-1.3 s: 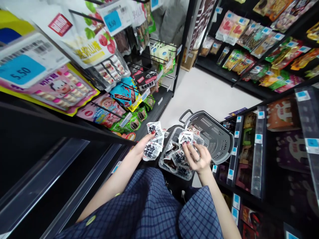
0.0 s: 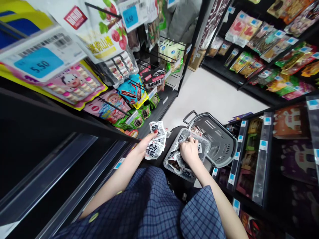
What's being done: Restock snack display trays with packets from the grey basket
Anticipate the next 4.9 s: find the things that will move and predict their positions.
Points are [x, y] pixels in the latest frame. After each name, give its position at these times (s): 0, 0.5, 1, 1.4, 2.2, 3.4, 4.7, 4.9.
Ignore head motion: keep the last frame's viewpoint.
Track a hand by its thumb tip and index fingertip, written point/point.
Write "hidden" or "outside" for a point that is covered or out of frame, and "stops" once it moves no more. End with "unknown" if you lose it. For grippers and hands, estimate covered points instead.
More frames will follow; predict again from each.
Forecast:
bunch of white braised egg packets: [156, 141] [156, 142] [157, 142] [155, 142] [156, 142] [157, 143] [158, 143] [161, 146]
left hand: [158, 132]/[165, 130] [159, 133]/[166, 130] [159, 133]/[167, 131] [157, 132]/[165, 131] [158, 133]/[165, 131] [160, 133]/[167, 132] [162, 134]/[169, 133] [167, 136]/[173, 134]
right hand: [181, 146]/[182, 149] [179, 141]/[180, 140] [182, 139]/[181, 137] [189, 140]/[190, 138] [187, 141]/[187, 135] [179, 140]/[178, 141] [192, 139]/[188, 138] [189, 141]/[188, 137]

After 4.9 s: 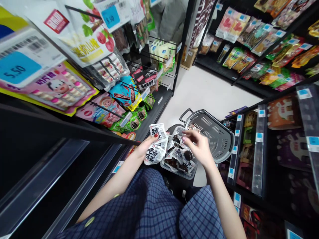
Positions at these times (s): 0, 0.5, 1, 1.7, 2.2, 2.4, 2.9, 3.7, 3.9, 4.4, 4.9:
bunch of white braised egg packets: [157, 145] [165, 160] [151, 143] [151, 145] [151, 144] [151, 144] [151, 145] [153, 147] [159, 152] [158, 153] [152, 148]
white braised egg packet: hidden [172, 138] [185, 136] [180, 138] [179, 140] [179, 141] [179, 139] [183, 140] hidden hidden hidden
white braised egg packet: hidden hidden hidden hidden hidden hidden hidden hidden [185, 140] [191, 131] [181, 138]
left hand: [161, 135]/[168, 132] [177, 147]/[180, 140] [154, 130]/[158, 124] [155, 132]/[160, 127] [154, 132]/[160, 127] [154, 132]/[159, 127] [155, 132]/[160, 127] [157, 134]/[163, 128] [166, 138]/[173, 132] [166, 138]/[175, 133] [157, 133]/[165, 129]
right hand: [183, 138]/[182, 135] [181, 140]/[184, 142] [182, 142]/[183, 144] [177, 138]/[178, 131] [181, 138]/[181, 139] [181, 138]/[180, 140] [184, 138]/[185, 139] [188, 132]/[187, 136] [187, 134]/[186, 134] [197, 132]/[199, 137] [183, 138]/[184, 140]

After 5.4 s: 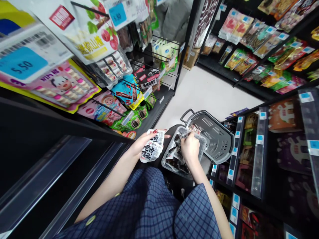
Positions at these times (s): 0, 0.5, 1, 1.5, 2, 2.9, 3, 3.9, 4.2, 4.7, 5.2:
bunch of white braised egg packets: [152, 147] [151, 147] [154, 148] [155, 148] [159, 150] [157, 149] [157, 149] [157, 149] [161, 153] [178, 171] [183, 175]
white braised egg packet: hidden hidden hidden hidden hidden hidden hidden [188, 143] [193, 145] [199, 163] [207, 177]
left hand: [158, 133]/[165, 129] [157, 132]/[164, 129] [159, 134]/[166, 131] [162, 135]/[168, 131] [168, 138]/[173, 136] [165, 137]/[170, 135] [165, 137]/[170, 135] [166, 137]/[169, 135] [171, 142]/[174, 140] [193, 161]/[192, 161] [198, 163]/[195, 162]
right hand: [187, 139]/[188, 136] [179, 136]/[180, 134] [188, 145]/[194, 142] [204, 141]/[204, 143] [188, 137]/[191, 137] [186, 131]/[183, 131] [185, 130]/[183, 130] [186, 138]/[185, 138] [202, 140]/[202, 144] [210, 164]/[204, 167] [216, 178]/[212, 174]

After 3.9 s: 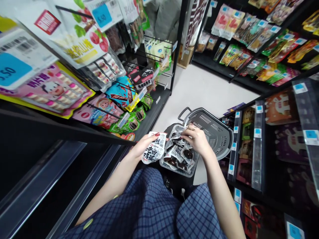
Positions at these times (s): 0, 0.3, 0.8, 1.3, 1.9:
bunch of white braised egg packets: [154, 149] [158, 152] [175, 169] [180, 172] [187, 184]
white braised egg packet: [184, 141] [189, 143] [196, 160] [204, 173] [213, 179]
left hand: [162, 136]/[166, 134] [167, 140]/[170, 139] [189, 158]/[189, 158] [195, 159]/[192, 159] [205, 181]/[200, 175]
right hand: [182, 135]/[181, 136] [197, 137]/[198, 141] [206, 160]/[201, 163] [213, 174]/[209, 170] [222, 173]/[221, 174]

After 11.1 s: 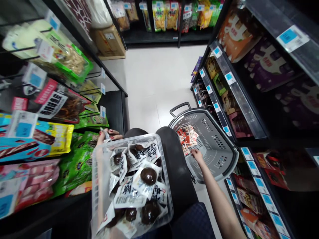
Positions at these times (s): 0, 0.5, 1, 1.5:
white braised egg packet: [191, 151] [168, 158] hidden hidden
right hand: [190, 148]/[190, 149] [168, 145]/[165, 143] outside unknown

